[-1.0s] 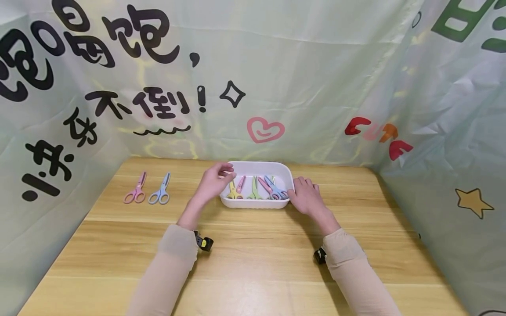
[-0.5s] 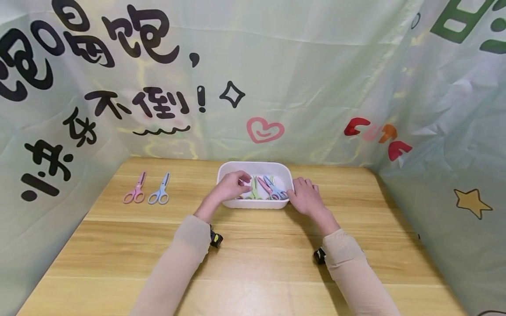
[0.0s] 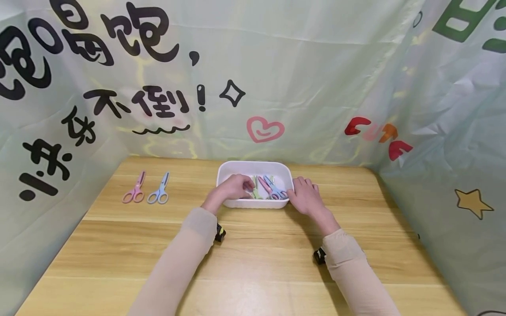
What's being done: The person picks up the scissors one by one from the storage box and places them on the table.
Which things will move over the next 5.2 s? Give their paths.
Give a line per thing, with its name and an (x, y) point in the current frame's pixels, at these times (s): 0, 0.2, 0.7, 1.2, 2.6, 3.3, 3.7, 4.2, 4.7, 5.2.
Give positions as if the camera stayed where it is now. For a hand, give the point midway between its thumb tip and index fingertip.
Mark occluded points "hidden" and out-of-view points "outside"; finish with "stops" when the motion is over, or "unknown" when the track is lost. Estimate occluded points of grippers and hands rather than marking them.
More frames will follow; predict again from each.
light green scissors: (255, 190) (256, 190) (256, 191) (257, 190) (256, 188) (255, 181) (251, 176) (244, 171) (227, 170) (209, 172)
left hand: (256, 195) (256, 196) (253, 194) (255, 192) (259, 188) (258, 178) (255, 174) (246, 170) (230, 169) (211, 171)

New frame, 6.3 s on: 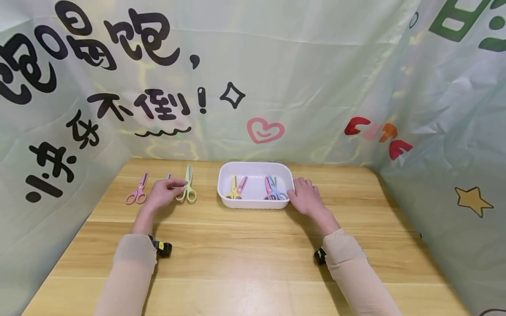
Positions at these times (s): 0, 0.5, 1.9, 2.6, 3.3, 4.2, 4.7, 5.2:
left hand: (188, 186) (188, 188) (189, 194) (188, 196) (189, 191) (218, 172) (242, 172) (264, 177)

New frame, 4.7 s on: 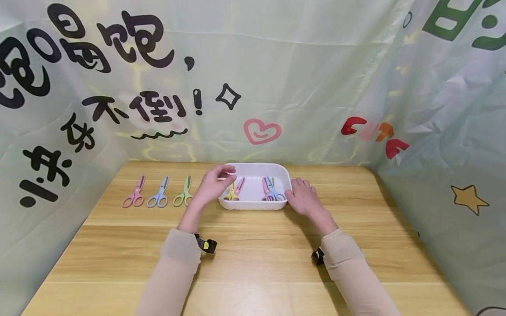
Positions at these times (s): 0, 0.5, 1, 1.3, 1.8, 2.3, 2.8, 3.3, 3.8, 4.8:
light blue scissors: (272, 190) (272, 190) (272, 190) (272, 190) (271, 192) (270, 191) (269, 193) (269, 193) (269, 193) (258, 177)
left hand: (239, 173) (261, 178) (273, 184) (277, 190) (274, 193) (271, 192) (270, 190) (272, 191) (270, 191) (259, 174)

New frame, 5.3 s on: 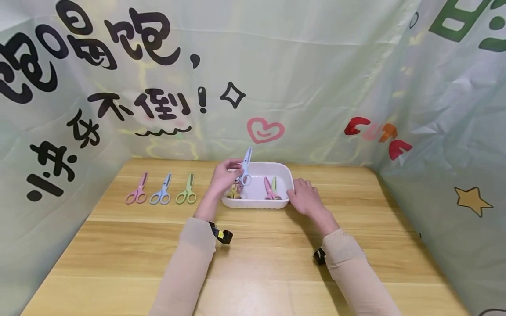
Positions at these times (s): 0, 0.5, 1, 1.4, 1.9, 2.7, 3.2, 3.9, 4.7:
light blue scissors: (245, 169) (225, 165) (206, 172) (206, 180) (209, 186) (211, 188) stops
left hand: (247, 166) (226, 163) (208, 170) (207, 179) (210, 183) (215, 190) (213, 192) (211, 195) (213, 191)

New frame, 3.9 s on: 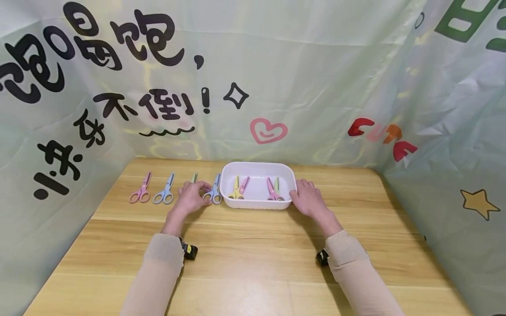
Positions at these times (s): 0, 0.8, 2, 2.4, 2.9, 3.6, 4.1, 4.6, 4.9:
left hand: (214, 195) (215, 191) (254, 181) (268, 186) (275, 196) (273, 195) stops

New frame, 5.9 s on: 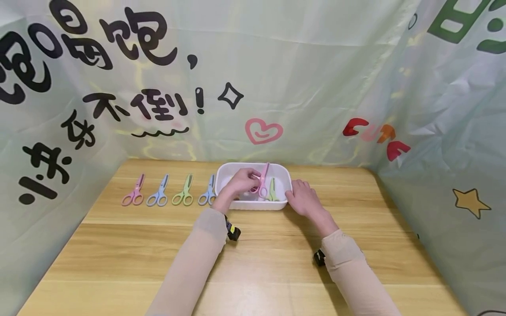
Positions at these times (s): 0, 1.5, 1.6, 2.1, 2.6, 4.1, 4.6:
pink scissors: (263, 182) (228, 184) (225, 186) (209, 188) (181, 192) (121, 228) (119, 231)
left hand: (265, 181) (230, 185) (226, 185) (209, 187) (181, 190) (119, 227) (117, 230)

